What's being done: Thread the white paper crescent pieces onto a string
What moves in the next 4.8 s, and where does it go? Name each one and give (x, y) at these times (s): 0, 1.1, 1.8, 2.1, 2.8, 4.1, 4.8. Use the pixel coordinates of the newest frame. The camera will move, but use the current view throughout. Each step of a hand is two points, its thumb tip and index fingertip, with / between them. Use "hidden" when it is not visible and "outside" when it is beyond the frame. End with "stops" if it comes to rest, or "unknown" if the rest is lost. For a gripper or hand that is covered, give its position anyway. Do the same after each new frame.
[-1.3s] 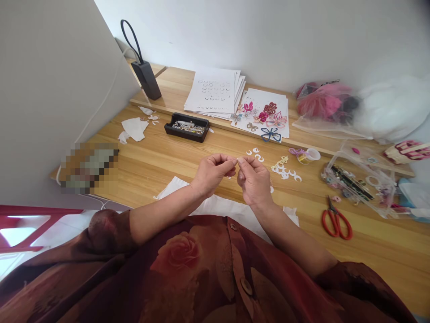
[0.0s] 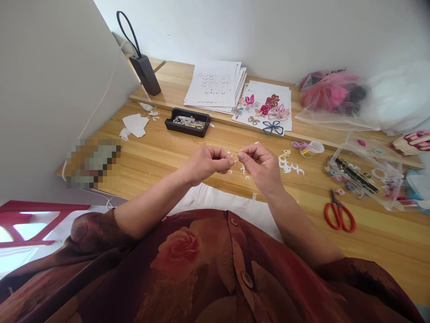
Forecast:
yellow thread-wrapped paper crescent strand: (236, 160) (233, 159) (230, 159) (233, 160) (230, 159) (236, 169) (231, 158)
right hand: (236, 153)/(239, 157) (233, 156)/(236, 160) (233, 160)/(234, 165) (233, 156)/(236, 159) (233, 163)/(234, 165) (239, 164)/(239, 167) (228, 170)/(231, 173)

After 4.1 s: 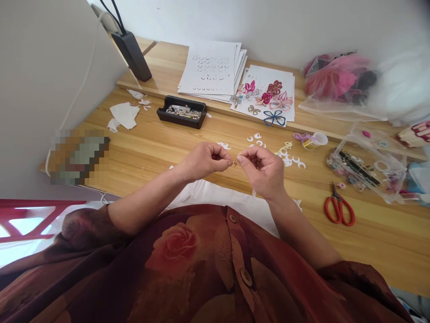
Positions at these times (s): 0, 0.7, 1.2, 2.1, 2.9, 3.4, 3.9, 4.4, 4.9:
yellow thread-wrapped paper crescent strand: (234, 163) (229, 151) (235, 165) (235, 165) (230, 160) (231, 159) (229, 162) (231, 158) (229, 164)
left hand: (234, 165)/(228, 164) (231, 153)/(225, 153) (234, 167)/(230, 166) (232, 167)/(229, 166) (229, 160)/(225, 160) (233, 162)/(228, 162) (229, 161)/(225, 162) (232, 160)/(227, 160) (229, 164)/(226, 164)
right hand: (238, 158)/(238, 161) (227, 164)/(230, 168) (236, 158)/(237, 161) (236, 160)/(236, 162) (232, 164)/(233, 166) (231, 160)/(234, 161) (231, 165)/(232, 167) (231, 160)/(234, 162) (232, 166)/(231, 167)

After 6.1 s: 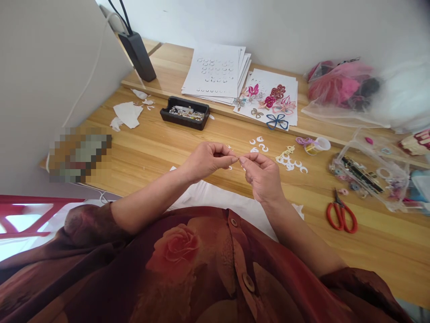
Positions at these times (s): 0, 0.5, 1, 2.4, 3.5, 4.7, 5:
yellow thread-wrapped paper crescent strand: (239, 158) (241, 156) (243, 156) (247, 155) (250, 148) (248, 151) (248, 152)
left hand: (240, 160)/(234, 160) (241, 157)/(239, 157) (244, 158)/(241, 156) (251, 156)/(244, 156) (252, 146)/(246, 151) (248, 152)/(244, 154) (250, 153)/(244, 154)
right hand: (239, 157)/(242, 160) (243, 154)/(246, 158) (245, 153)/(248, 157) (250, 150)/(250, 157) (253, 149)/(253, 155) (249, 149)/(252, 158) (249, 150)/(252, 157)

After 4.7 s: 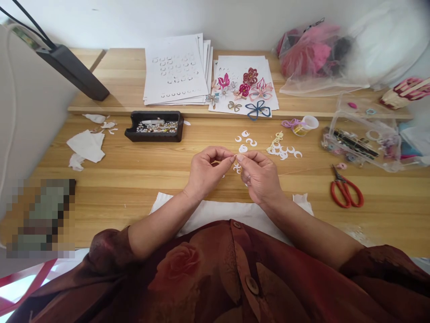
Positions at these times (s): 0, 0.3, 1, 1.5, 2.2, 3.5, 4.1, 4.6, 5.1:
yellow thread-wrapped paper crescent strand: (236, 155) (236, 157) (228, 154) (229, 159) (226, 155) (225, 155) (235, 167) (227, 155) (232, 164)
left hand: (237, 157)/(232, 159) (238, 158)/(233, 159) (231, 151)/(226, 155) (232, 157)/(227, 159) (231, 151)/(223, 154) (229, 153)/(224, 157) (236, 169)/(231, 169) (229, 152)/(223, 157) (233, 166)/(229, 168)
right hand: (236, 155)/(242, 161) (236, 155)/(242, 161) (228, 162)/(233, 167) (233, 168)/(231, 172) (229, 162)/(229, 163) (225, 167)/(227, 169) (235, 160)/(238, 162) (224, 166)/(231, 170) (236, 163)/(235, 166)

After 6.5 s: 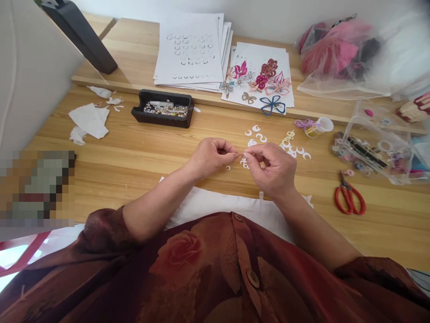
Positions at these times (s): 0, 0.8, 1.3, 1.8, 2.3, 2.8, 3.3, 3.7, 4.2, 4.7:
left hand: (241, 156)/(236, 157) (243, 161)/(236, 163) (243, 159)/(237, 160) (244, 151)/(237, 154) (242, 147)/(239, 148) (244, 153)/(242, 151) (246, 150)/(239, 153) (247, 150)/(239, 152) (244, 146)/(235, 152) (245, 144)/(237, 150)
right hand: (248, 153)/(245, 158) (245, 154)/(242, 158) (241, 155)/(245, 155) (244, 154)/(246, 155) (243, 149)/(249, 155) (243, 148)/(249, 154) (243, 147)/(248, 154) (242, 148)/(247, 155) (241, 152)/(246, 155) (239, 156)/(242, 156)

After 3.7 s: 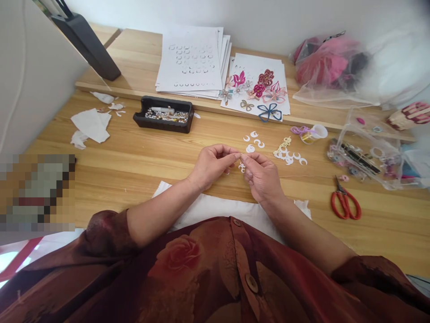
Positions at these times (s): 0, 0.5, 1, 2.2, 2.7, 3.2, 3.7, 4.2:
left hand: (245, 155)/(238, 157) (242, 152)/(234, 157) (243, 149)/(235, 155) (242, 154)/(238, 158) (238, 154)/(237, 159) (240, 156)/(238, 160) (238, 149)/(234, 153) (240, 148)/(233, 152)
right hand: (240, 153)/(245, 160) (240, 158)/(244, 160) (238, 161)/(241, 161) (241, 160)/(242, 159) (238, 157)/(241, 159) (239, 160)/(246, 163) (242, 157)/(245, 154) (254, 156)/(262, 142)

